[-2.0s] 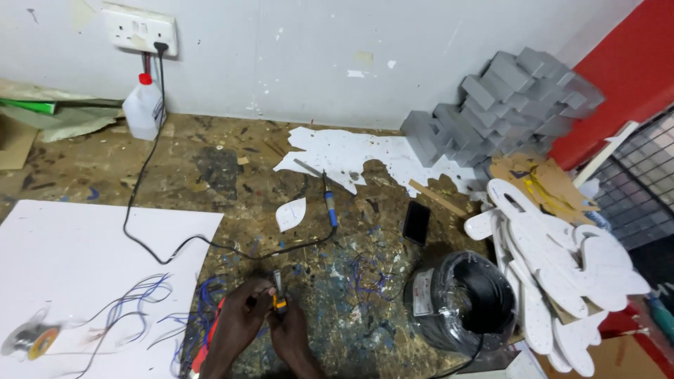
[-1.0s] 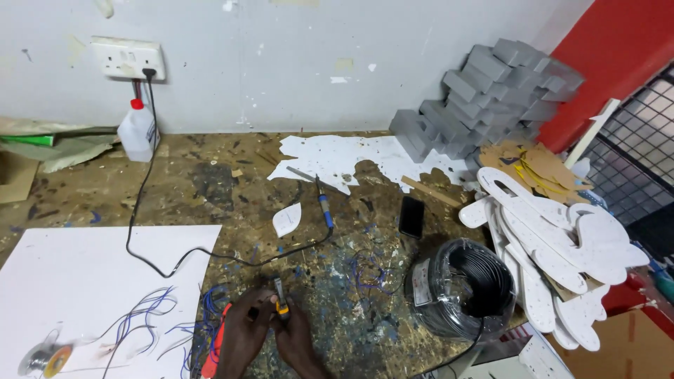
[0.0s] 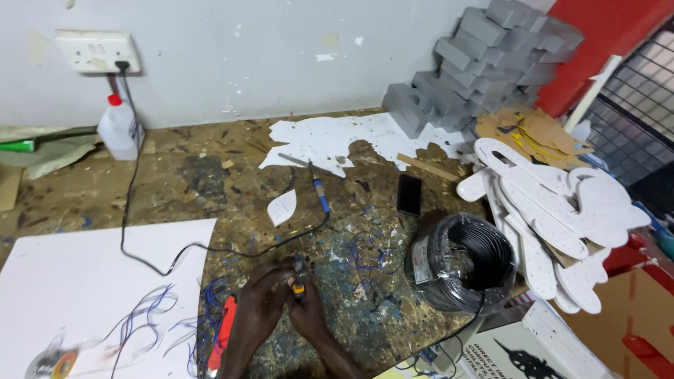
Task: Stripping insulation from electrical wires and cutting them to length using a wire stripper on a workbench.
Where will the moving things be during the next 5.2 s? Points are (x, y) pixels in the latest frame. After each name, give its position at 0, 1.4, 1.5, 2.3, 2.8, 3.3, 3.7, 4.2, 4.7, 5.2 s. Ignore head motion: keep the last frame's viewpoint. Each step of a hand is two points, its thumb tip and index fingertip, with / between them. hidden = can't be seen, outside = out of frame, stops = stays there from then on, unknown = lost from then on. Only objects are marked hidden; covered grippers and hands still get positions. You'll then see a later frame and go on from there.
orange and black pliers: (298, 286) (296, 287) (293, 287) (295, 293) (292, 296) (291, 299) (289, 298) (290, 297) (283, 289) (309, 289)
short thin dark wire: hidden hidden hidden (277, 269) (274, 272) (274, 273) (271, 272) (270, 271) (254, 265) (235, 256)
left hand: (285, 282)/(293, 274) (276, 291)/(285, 286) (279, 282)/(284, 282) (278, 272)/(289, 273) (273, 276)/(289, 284) (273, 279)/(288, 282) (268, 278)/(283, 279) (270, 278)/(284, 278) (254, 273)/(267, 271) (243, 267)/(243, 277)
right hand: (285, 283)/(280, 279) (283, 285)/(285, 272) (284, 288)/(283, 272) (279, 301)/(269, 293) (275, 306)/(275, 311) (276, 306)/(273, 310) (271, 304)/(275, 317) (276, 306)/(276, 308) (265, 285)/(264, 307) (284, 294)/(289, 289)

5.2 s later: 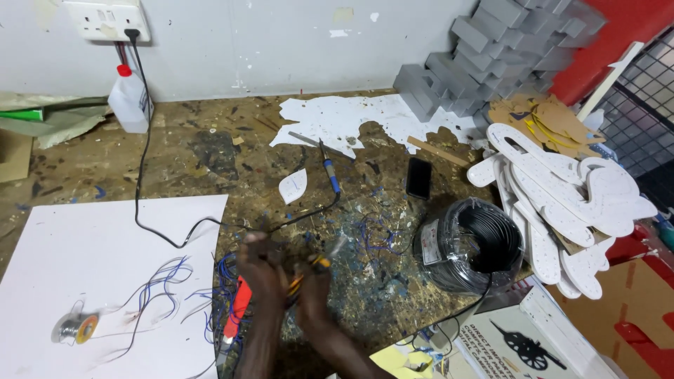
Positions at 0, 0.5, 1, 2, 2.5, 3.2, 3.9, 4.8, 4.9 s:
orange and black pliers: (321, 262) (312, 259) (310, 262) (312, 256) (302, 261) (263, 278) (300, 289) (331, 278) (328, 276)
short thin dark wire: (253, 226) (271, 226) (290, 248) (290, 261) (277, 268) (253, 246) (254, 258) hidden hidden
left hand: (260, 238)/(260, 247) (273, 238)/(283, 234) (277, 249)/(285, 242) (278, 259)/(280, 265) (266, 272)/(268, 262) (249, 254)/(258, 254) (246, 271)/(259, 267) (277, 243)/(273, 250) (272, 242)/(268, 236)
right hand: (297, 266)/(302, 262) (301, 257)/(302, 251) (298, 271)/(300, 251) (301, 259)/(308, 248) (287, 271)/(289, 273) (248, 275)/(245, 277) (281, 297)/(279, 295) (320, 280)/(314, 276) (318, 281)/(311, 270)

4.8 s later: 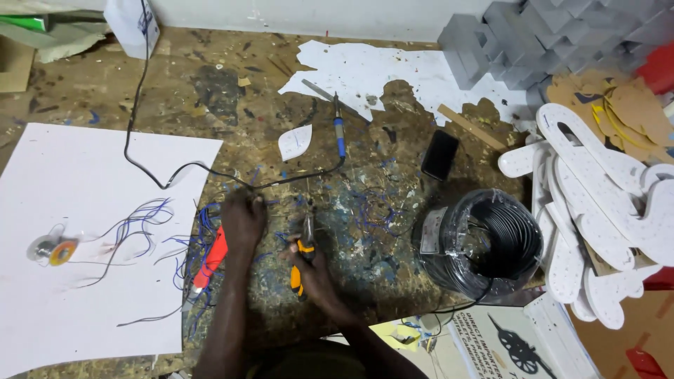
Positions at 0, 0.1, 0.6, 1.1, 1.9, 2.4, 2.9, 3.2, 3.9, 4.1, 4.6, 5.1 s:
orange and black pliers: (305, 246) (300, 245) (303, 237) (299, 231) (296, 244) (273, 236) (285, 233) (283, 233) (282, 236) (289, 237) (284, 235) (265, 235)
short thin blue wire: hidden hidden hidden hidden (207, 210) (233, 205) (256, 231) (266, 244) (260, 251) (262, 250) (260, 212) (224, 199)
left hand: (256, 199)/(252, 205) (255, 196)/(252, 189) (245, 209)/(245, 207) (242, 189)/(249, 179) (210, 210)/(212, 205) (233, 209)/(232, 208) (255, 228)/(264, 224) (264, 240)/(274, 235) (259, 248)/(264, 247) (260, 247)/(270, 241) (267, 228)/(272, 230) (234, 213)/(235, 229)
right hand: (292, 247)/(288, 241) (287, 249)/(284, 234) (288, 234)/(284, 237) (289, 233)/(289, 229) (284, 240)/(283, 245) (256, 224)/(255, 235) (269, 229)/(266, 228) (267, 229)/(270, 205) (270, 232)/(279, 218) (280, 235)/(286, 221) (269, 232)/(275, 215) (242, 242)/(250, 241)

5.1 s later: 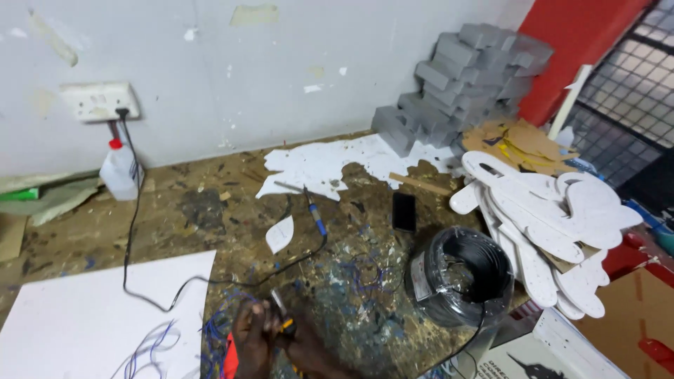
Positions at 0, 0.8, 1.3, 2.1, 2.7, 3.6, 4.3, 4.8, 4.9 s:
orange and black pliers: (286, 322) (316, 310) (303, 308) (302, 284) (287, 309) (278, 319) (301, 315) (306, 303) (307, 301)
short thin blue wire: (246, 297) (227, 282) (275, 287) (280, 283) (262, 288) (255, 286) (240, 276) (343, 248) (357, 252)
left hand: (258, 306)/(261, 322) (241, 292)/(244, 283) (270, 305)/(265, 310) (273, 308)/(268, 311) (277, 308)/(272, 297) (260, 313)/(266, 309) (250, 286)/(258, 292) (343, 261)/(345, 257) (357, 251)/(366, 258)
right hand: (267, 336)/(273, 333) (307, 304)/(296, 307) (293, 309)/(300, 284) (308, 296)/(303, 263) (275, 310)/(272, 312) (257, 327)/(260, 327) (283, 318)/(295, 306) (311, 319)/(308, 316) (303, 321)/(301, 316)

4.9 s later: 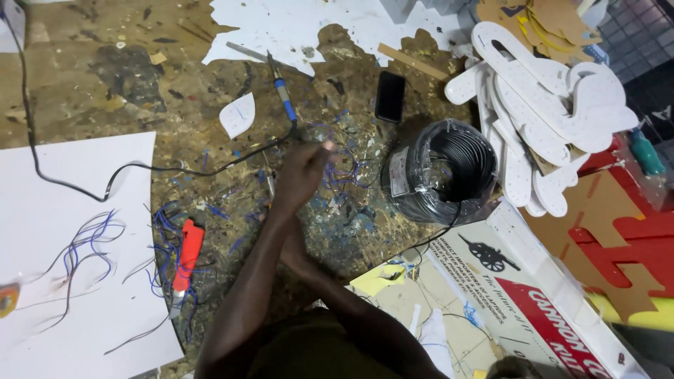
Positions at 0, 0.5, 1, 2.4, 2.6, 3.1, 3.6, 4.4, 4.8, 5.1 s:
orange and black pliers: (272, 192) (274, 230) (255, 223) (263, 218) (262, 222) (271, 203) (274, 213) (251, 223) (215, 232) (252, 216)
short thin dark wire: hidden hidden (170, 228) (243, 196) (247, 193) (253, 205) (253, 230) (211, 203) (164, 208) (136, 207)
left hand: (331, 141)/(341, 150) (168, 216)/(176, 211) (174, 230)/(172, 236) (237, 206)/(240, 190) (242, 202)/(241, 194) (230, 210)/(237, 199) (250, 225)/(262, 216) (217, 215)/(224, 223) (167, 211)/(178, 213) (146, 215)/(166, 221)
right hand: (267, 212)/(266, 206) (270, 244)/(264, 219) (244, 235)/(237, 211) (243, 219)/(242, 218) (242, 225)/(238, 222) (253, 208)/(250, 189) (259, 210)/(263, 191) (235, 225)/(238, 214) (191, 240)/(190, 247) (234, 225)/(235, 218)

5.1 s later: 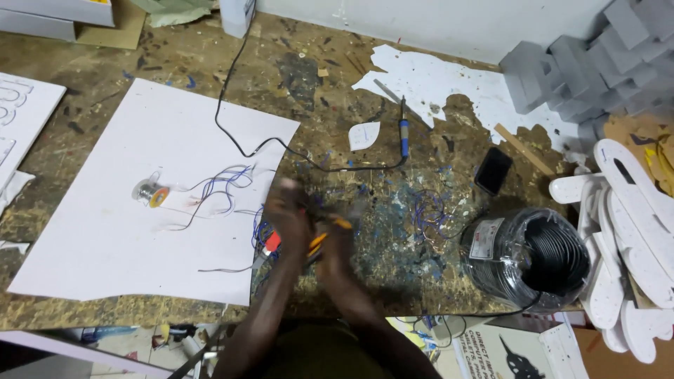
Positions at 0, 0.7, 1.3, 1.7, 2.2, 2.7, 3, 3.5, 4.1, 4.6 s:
orange and black pliers: (339, 222) (366, 215) (364, 197) (360, 205) (344, 208) (367, 221) (359, 221) (343, 222) (344, 212) (372, 225)
short thin dark wire: (277, 174) (340, 192) (341, 206) (322, 188) (338, 176) (380, 175) (423, 203) hidden hidden hidden
short thin dark wire: hidden hidden hidden hidden hidden hidden hidden (278, 185) (344, 198) (370, 231)
left hand: (280, 182)/(291, 194) (334, 197)/(336, 205) (345, 214)/(345, 210) (318, 193)/(320, 178) (338, 180)/(342, 187) (369, 170)/(372, 182) (424, 203)/(414, 196) (278, 184)/(279, 185) (341, 200)/(345, 195) (367, 227)/(375, 229)
right hand: (322, 222)/(325, 218) (356, 227)/(370, 204) (350, 198)/(353, 192) (348, 205)/(345, 204) (328, 218)/(324, 204) (352, 218)/(352, 217) (350, 229)/(349, 226) (331, 220)/(330, 214) (325, 211)/(324, 202) (357, 234)/(368, 204)

